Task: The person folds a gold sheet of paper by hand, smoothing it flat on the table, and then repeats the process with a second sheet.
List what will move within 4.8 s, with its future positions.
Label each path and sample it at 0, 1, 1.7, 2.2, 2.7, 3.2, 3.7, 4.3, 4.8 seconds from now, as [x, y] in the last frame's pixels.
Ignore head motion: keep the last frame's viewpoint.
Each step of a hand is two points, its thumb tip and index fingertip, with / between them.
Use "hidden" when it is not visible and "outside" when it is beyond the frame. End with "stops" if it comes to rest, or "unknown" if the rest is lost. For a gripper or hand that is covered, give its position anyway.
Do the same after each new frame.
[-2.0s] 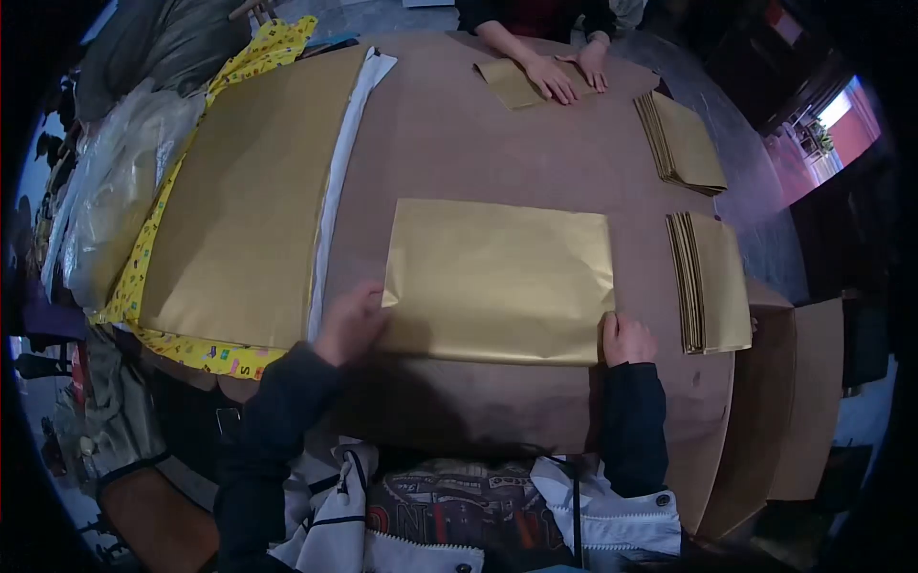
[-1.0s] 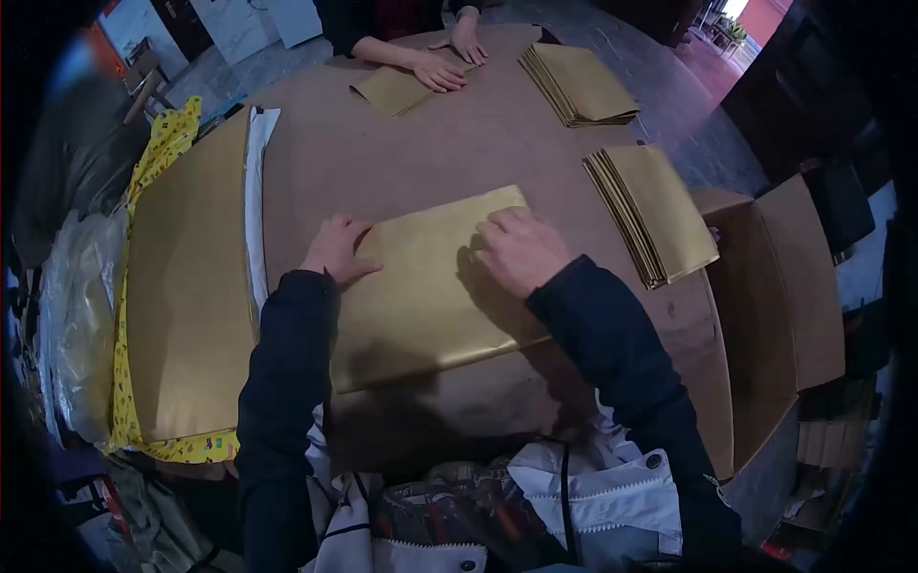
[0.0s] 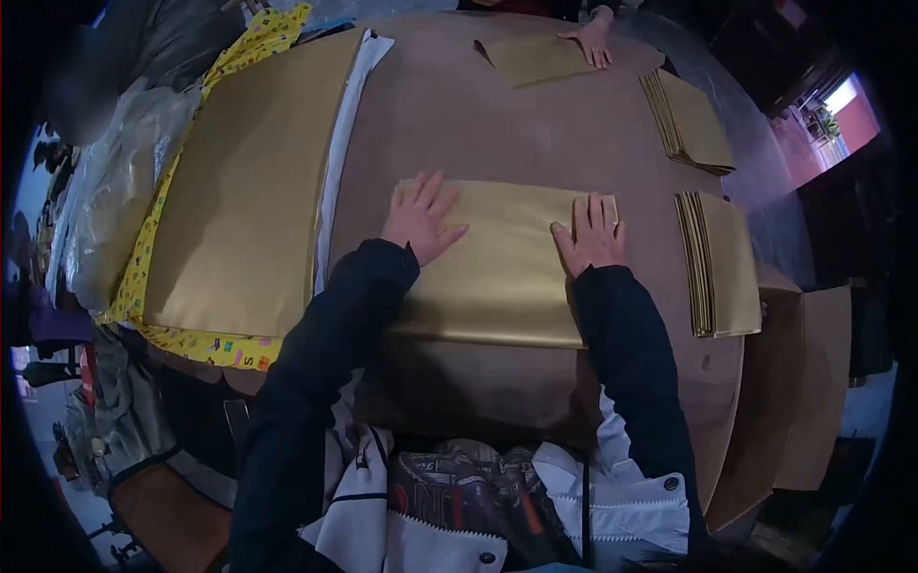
left hand: [461, 227]/[451, 191] [424, 331]/[421, 291] [444, 376]/[450, 340] [465, 321]/[486, 287] [464, 322]/[484, 285] [550, 321]/[567, 304] [576, 325]/[579, 286] [572, 334]/[575, 290] [425, 333]/[416, 291]
right hand: [557, 229]/[579, 200] [559, 228]/[582, 201] [555, 232]/[579, 201] [496, 287]/[513, 254] [635, 352]/[652, 326] [643, 319]/[646, 302] [623, 325]/[634, 295] [564, 292]/[582, 265] [552, 303]/[575, 269]

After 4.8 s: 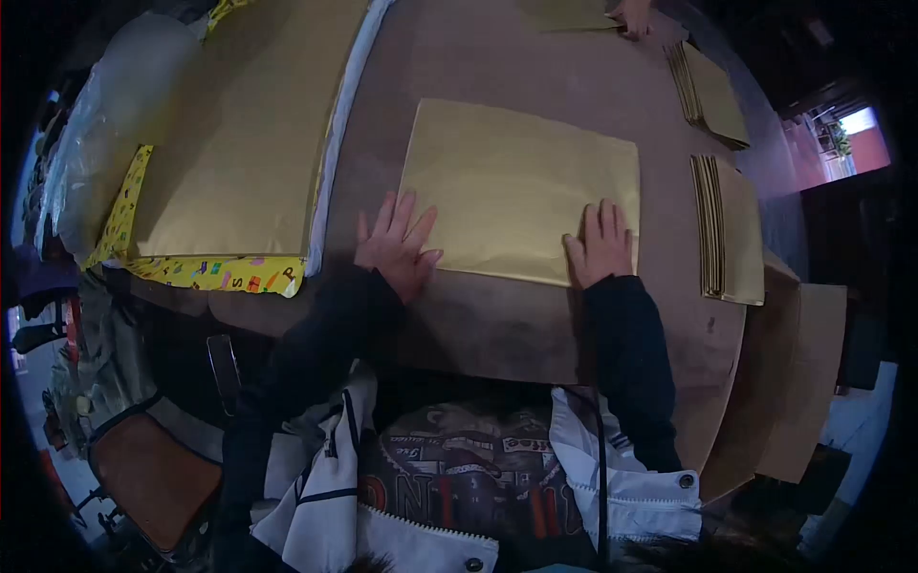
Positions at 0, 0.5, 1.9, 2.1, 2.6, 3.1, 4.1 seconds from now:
folded gold paper sheet: [519, 193] [519, 193] [580, 102] [608, 61] [594, 125] [510, 210] [502, 215]
left hand: [435, 255]/[428, 210] [431, 256]/[432, 207] [475, 70]/[490, 53] outside/[504, 7] [557, 97]/[551, 57] [472, 163]/[470, 148] [452, 158]/[467, 149]
right hand: [568, 238]/[592, 207] [587, 260]/[609, 229] [720, 124]/[703, 109] [757, 109]/[738, 93] [719, 134]/[705, 143] [553, 250]/[567, 204] [517, 244]/[516, 194]

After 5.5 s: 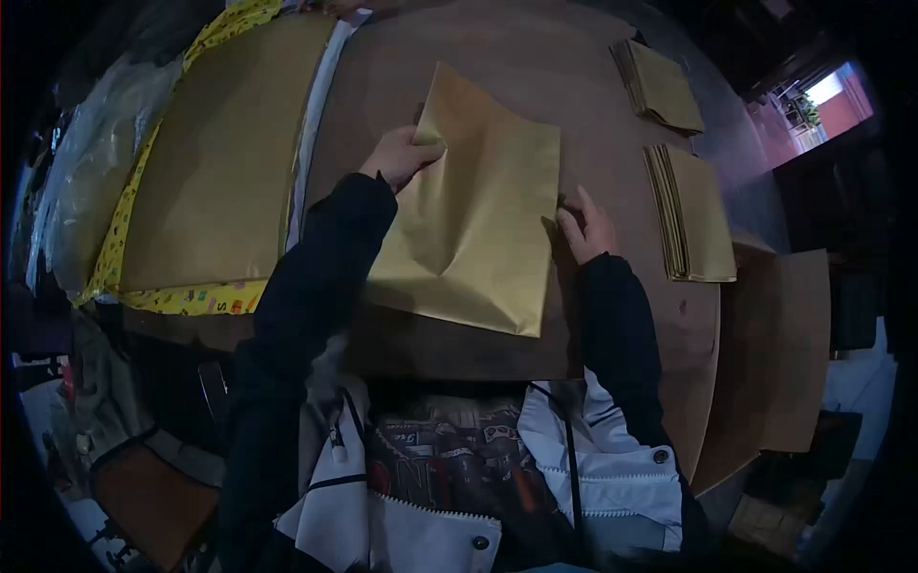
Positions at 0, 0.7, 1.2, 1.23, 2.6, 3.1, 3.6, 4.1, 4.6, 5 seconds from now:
folded gold paper sheet: [470, 212] [551, 47] [474, 307] [472, 307] [462, 248] [496, 110] [476, 307] [476, 308] [471, 308] [464, 308]
left hand: [443, 147]/[445, 140] [381, 74]/[400, 47] [391, 340]/[397, 329] [391, 340]/[395, 329] [400, 197]/[399, 200] [360, 103]/[368, 89] [388, 332]/[395, 325] [387, 357]/[408, 336] [380, 358]/[392, 345] [379, 374]/[390, 362]
right hand: [561, 215]/[578, 188] [663, 155]/[665, 133] [558, 345]/[551, 332] [556, 342]/[552, 321] [546, 204]/[557, 195] [629, 123]/[627, 116] [561, 335]/[569, 333] [556, 350]/[546, 333] [541, 363]/[522, 330] [543, 372]/[532, 359]

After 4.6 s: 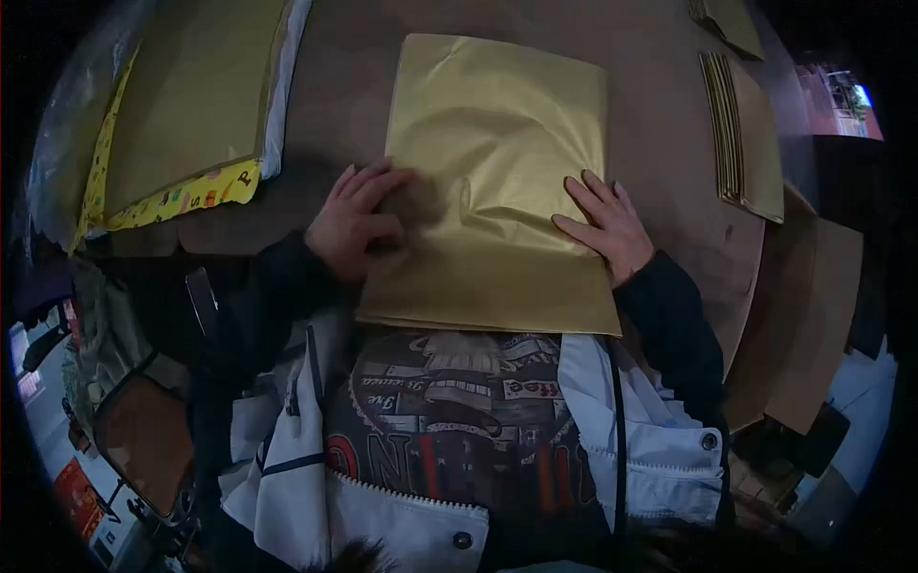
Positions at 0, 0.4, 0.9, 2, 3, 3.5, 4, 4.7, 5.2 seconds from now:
folded gold paper sheet: [496, 186] [487, 186] [510, 137] [538, 129] [516, 114] [487, 98] [526, 84] [561, 110] [560, 145]
left hand: [380, 246]/[395, 230] [377, 266]/[392, 250] [451, 63]/[454, 29] [472, 279]/[489, 246] [493, 207]/[507, 167] [541, 154]/[538, 141] [404, 123]/[418, 103] [553, 237]/[581, 184] [555, 289]/[581, 231]
right hand: [576, 264]/[558, 220] [577, 276]/[566, 257] [624, 168]/[608, 145] [557, 256]/[552, 221] [552, 225]/[557, 203] [598, 175]/[617, 162] [676, 154]/[710, 132] [700, 167]/[696, 171] [683, 189]/[683, 193]

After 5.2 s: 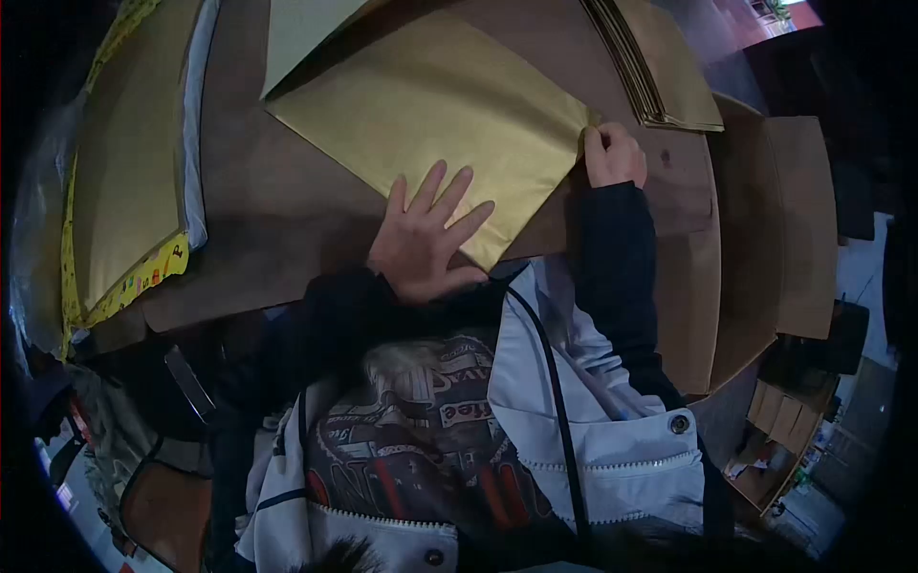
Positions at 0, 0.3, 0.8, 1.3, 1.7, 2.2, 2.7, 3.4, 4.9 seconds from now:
folded gold paper sheet: [438, 129] [433, 129] [414, 112] [431, 113] [431, 117] [437, 112] [441, 109] [417, 107] [411, 137]
left hand: [479, 273]/[485, 205] [425, 190]/[404, 131] [556, 123]/[541, 83] [303, 113]/[282, 85] [407, 157]/[403, 111] [503, 276]/[526, 219] [488, 275]/[521, 225] [434, 202]/[402, 140] [425, 275]/[443, 236]
right hand: [592, 128]/[596, 133] [588, 125]/[594, 130] [584, 128]/[595, 139] [585, 111]/[591, 122] [586, 115]/[593, 122] [585, 114]/[591, 119] [593, 117]/[606, 115] [507, 154]/[515, 108] [579, 174]/[579, 155]

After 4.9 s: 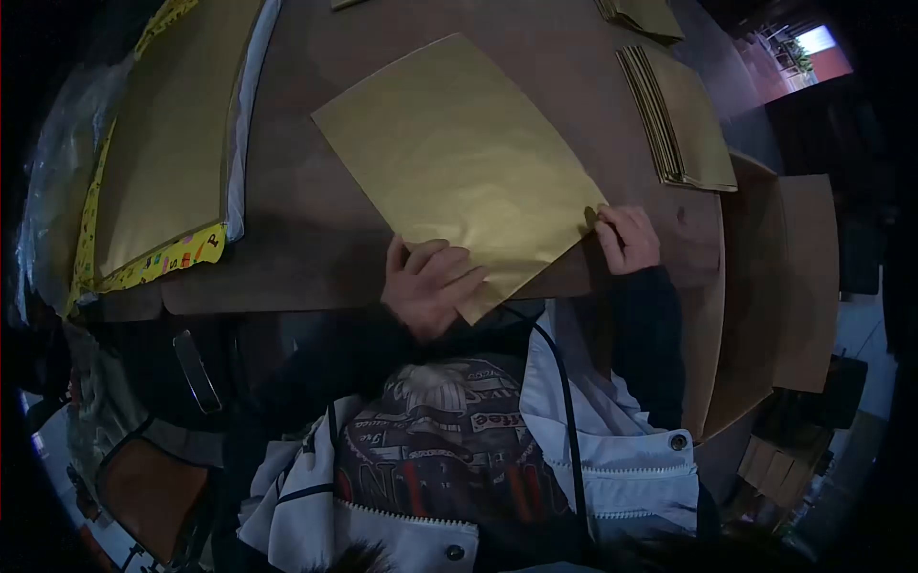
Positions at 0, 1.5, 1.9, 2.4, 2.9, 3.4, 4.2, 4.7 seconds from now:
folded gold paper sheet: [459, 175] [383, 169] [377, 164] [381, 160] [379, 164] [384, 166] stops
left hand: [454, 303]/[476, 268] [340, 275]/[322, 244] [329, 259]/[309, 215] [326, 247]/[320, 217] [322, 245]/[318, 222] [298, 146]/[289, 135] [299, 143]/[296, 144] [301, 143]/[300, 145]
right hand: [602, 225]/[604, 208] [507, 170]/[509, 172] [495, 157]/[506, 166] [496, 157]/[508, 164] [497, 161]/[497, 148] [500, 162]/[497, 152] [498, 172]/[495, 164] [496, 182]/[494, 173]

